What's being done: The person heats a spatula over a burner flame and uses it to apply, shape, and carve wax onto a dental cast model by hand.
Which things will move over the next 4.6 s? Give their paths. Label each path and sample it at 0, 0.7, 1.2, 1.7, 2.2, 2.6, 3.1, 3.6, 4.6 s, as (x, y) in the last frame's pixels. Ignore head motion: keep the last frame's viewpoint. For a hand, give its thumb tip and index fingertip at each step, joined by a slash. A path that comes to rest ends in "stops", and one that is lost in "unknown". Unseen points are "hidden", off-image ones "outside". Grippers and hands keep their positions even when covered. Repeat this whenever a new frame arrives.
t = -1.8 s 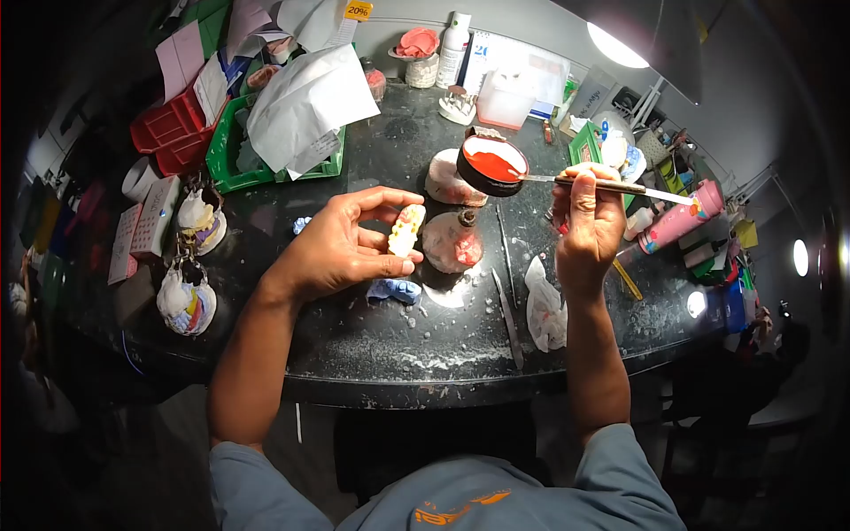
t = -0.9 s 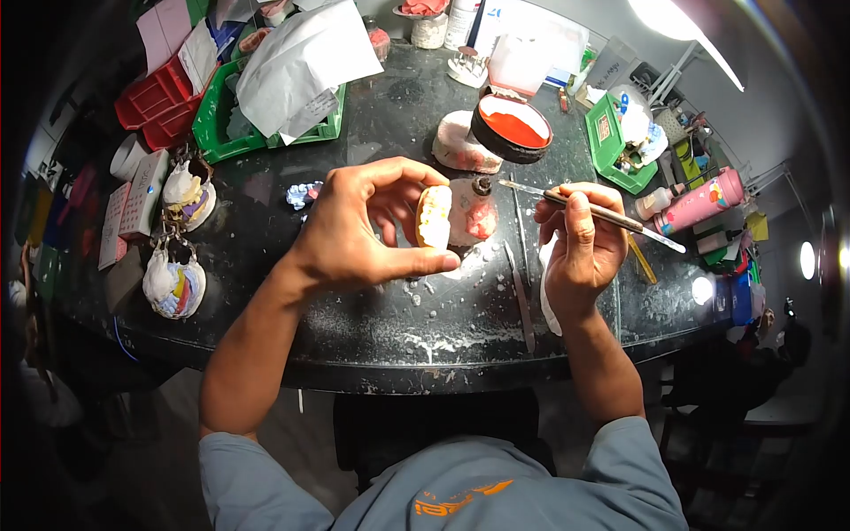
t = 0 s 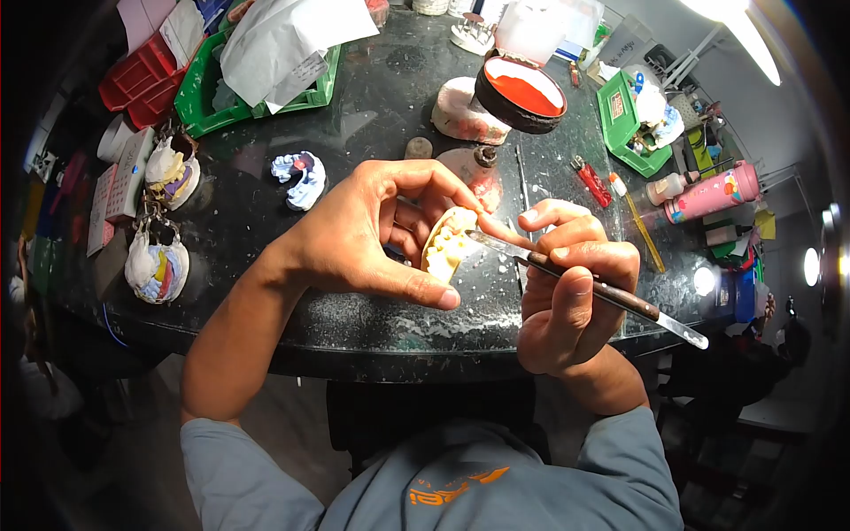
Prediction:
yellow dental cast model: (448, 244) (446, 247) (446, 248) (448, 247) (453, 248) (452, 248) (454, 241) (458, 236) (456, 229)
metal wax spatula with wooden handle: (588, 283) (577, 292) (580, 292) (583, 290) (588, 288) (581, 288) (622, 220) (651, 156) (606, 258)
left hand: (447, 305)/(472, 214) (446, 309)/(466, 219) (448, 310)/(464, 221) (447, 307)/(468, 219) (440, 287)/(481, 215) (444, 283)/(483, 215) stops
right hand: (572, 277)/(570, 253) (542, 283)/(546, 259) (553, 286)/(549, 259) (548, 276)/(554, 255) (559, 270)/(568, 254) (543, 265)/(555, 256) (605, 203)/(610, 185) (626, 134)/(614, 128) (603, 248)/(586, 228)

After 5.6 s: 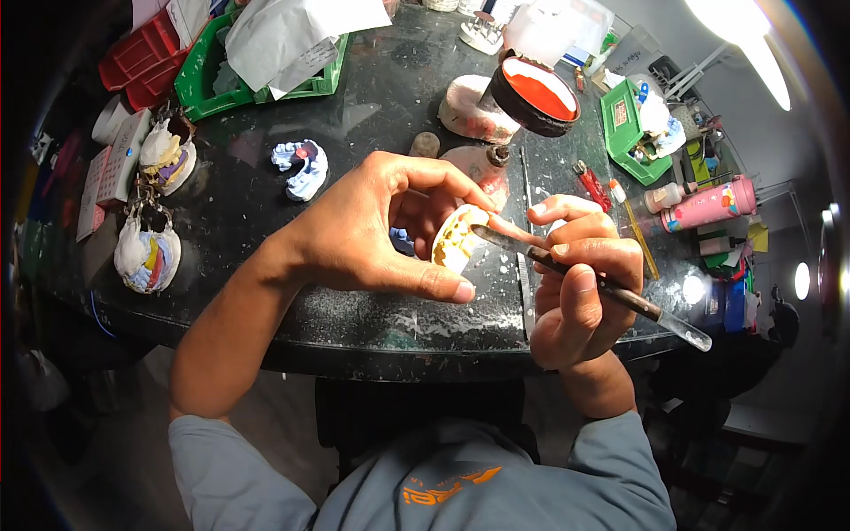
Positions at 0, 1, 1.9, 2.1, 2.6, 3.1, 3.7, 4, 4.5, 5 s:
yellow dental cast model: (458, 239) (468, 244) (468, 245) (468, 244) (468, 244) (455, 210) (447, 205) (443, 203) (450, 208) (456, 224)
metal wax spatula with wooden handle: (592, 280) (602, 277) (590, 290) (593, 291) (597, 284) (613, 229) (606, 228) (608, 225) (572, 275) (560, 300)
left hand: (464, 295)/(485, 220) (458, 293)/(499, 204) (459, 294)/(497, 210) (459, 297)/(497, 210) (456, 293)/(493, 207) (464, 270)/(467, 180) unknown
right hand: (572, 266)/(569, 251) (587, 263)/(593, 245) (563, 278)/(568, 260) (569, 276)/(575, 261) (576, 270)/(585, 254) (586, 203)/(595, 186) (578, 203)/(582, 188) (580, 201)/(583, 185) (536, 247)/(562, 241) (527, 275)/(546, 269)

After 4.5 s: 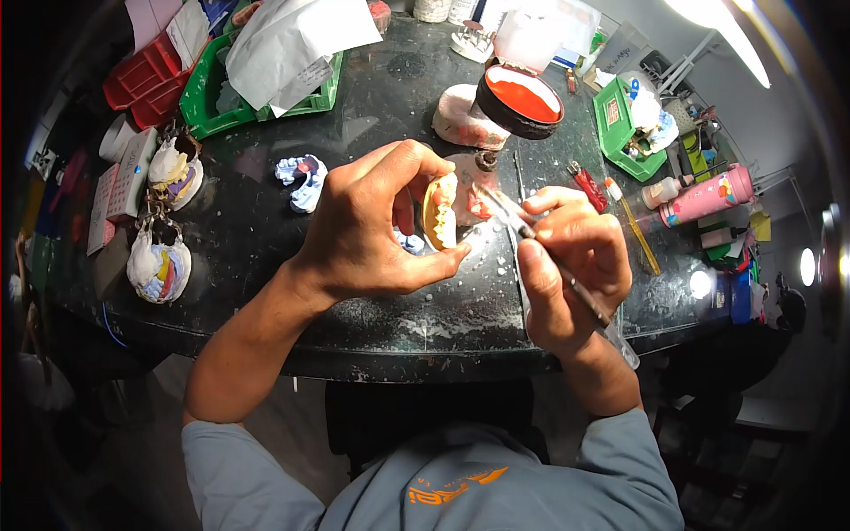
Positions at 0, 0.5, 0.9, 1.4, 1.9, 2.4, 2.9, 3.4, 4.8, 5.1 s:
yellow dental cast model: (441, 212) (448, 227) (448, 229) (449, 230) (449, 230) (451, 231) (462, 228) (461, 229) (449, 219) (458, 226)
metal wax spatula with wooden handle: (558, 269) (548, 294) (549, 297) (545, 298) (545, 298) (550, 297) (556, 291) (552, 293) (567, 280) (546, 296)
left hand: (456, 243)/(442, 181) (457, 257)/(461, 190) (455, 258)/(466, 187) (456, 259)/(464, 190) (459, 259)/(462, 196) (460, 263)/(463, 199) (455, 276)/(476, 201) (451, 275)/(476, 201) (482, 264)/(443, 198) (490, 260)/(444, 201)
right hand: (522, 245)/(546, 237) (516, 272)/(533, 265) (515, 272)/(531, 269) (510, 270)/(527, 267) (508, 271)/(528, 266) (518, 270)/(532, 265) (522, 265)/(541, 260) (515, 269)/(539, 267) (523, 238)/(542, 229) (507, 260)/(522, 249)

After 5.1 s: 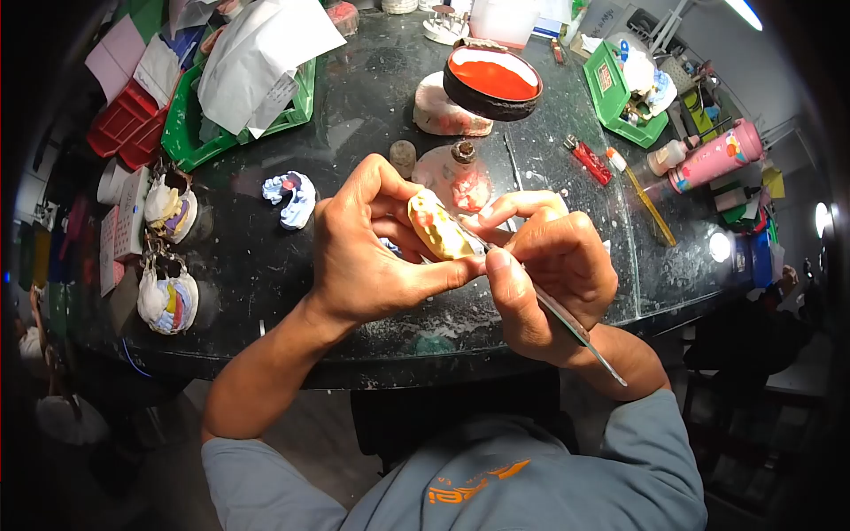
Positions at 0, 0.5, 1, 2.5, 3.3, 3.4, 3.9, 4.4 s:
yellow dental cast model: (438, 227) (457, 235) (452, 247) (465, 232) (473, 221) (475, 226) (468, 245) (467, 241)
metal wax spatula with wooden handle: (538, 295) (561, 248) (557, 230) (554, 237) (554, 230) (552, 231) (557, 237) (569, 254)
left hand: (477, 260)/(420, 202) (484, 283)/(457, 205) (463, 302)/(466, 213) (458, 250)/(457, 197) (446, 231)/(452, 209) (452, 262)/(450, 213) (452, 297)/(469, 201) (457, 294)/(470, 193)
right hand: (492, 259)/(506, 246) (525, 222)/(542, 203) (515, 199)/(526, 185) (517, 221)/(533, 194) (511, 214)/(533, 180) (514, 216)/(532, 182) (510, 215)/(519, 191) (534, 240)/(538, 210)

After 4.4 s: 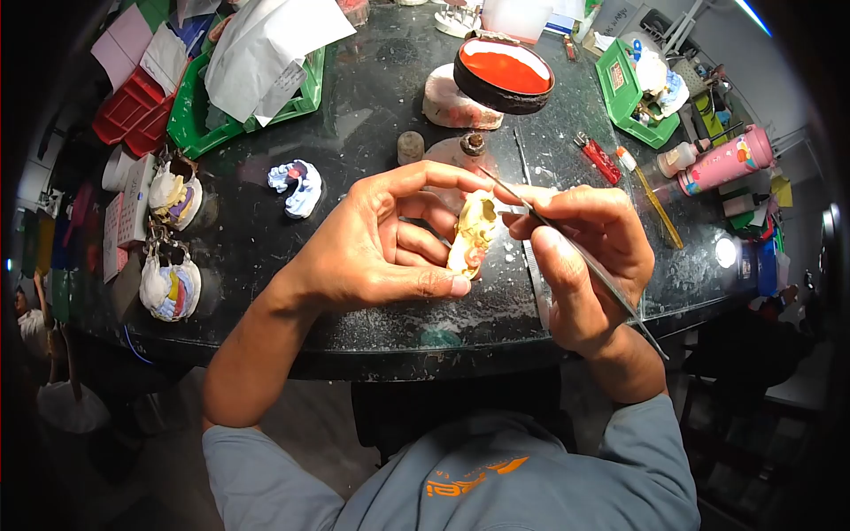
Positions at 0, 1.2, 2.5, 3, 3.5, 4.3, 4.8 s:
yellow dental cast model: (474, 235) (456, 231) (452, 224) stops
metal wax spatula with wooden handle: (578, 252) (573, 299) (576, 296) (566, 304) (559, 308) (570, 295) (566, 302)
left hand: (462, 288)/(478, 186) (453, 288)/(470, 184) (449, 284)/(466, 177) stops
right hand: (542, 236)/(547, 206) (533, 291)/(537, 275) (549, 289)/(541, 271) (534, 297)/(531, 273) (532, 300)/(520, 280) (538, 283)/(532, 265) (535, 291)/(532, 273)

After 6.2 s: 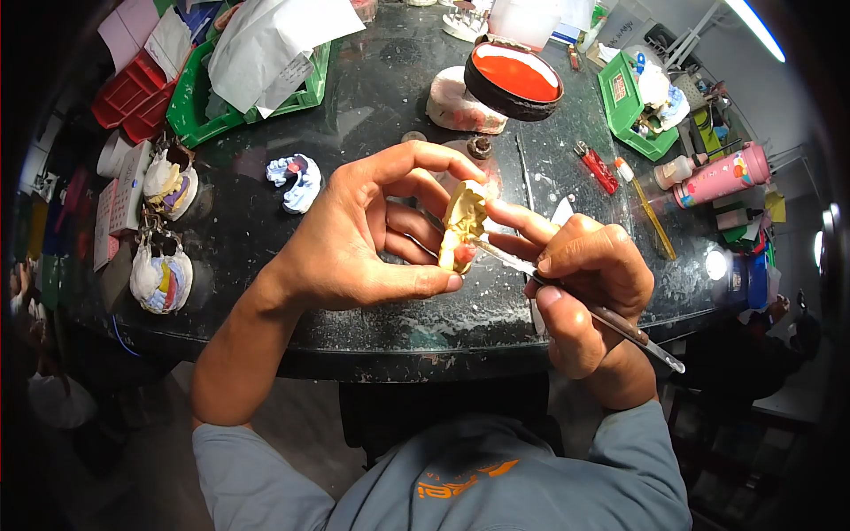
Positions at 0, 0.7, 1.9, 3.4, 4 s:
yellow dental cast model: (462, 227) (454, 204) (410, 243) (417, 251) (407, 241)
metal wax spatula with wooden handle: (579, 300) (579, 300) (580, 292) (508, 283) (566, 264)
left hand: (452, 284)/(473, 174) (461, 262)/(447, 147) (448, 287)/(448, 204) (399, 156)/(455, 236) (402, 210)/(445, 228)
right hand: (555, 288)/(549, 267) (550, 282)/(552, 262) (548, 267)/(553, 249) (458, 268)/(485, 239) (534, 233)/(539, 191)

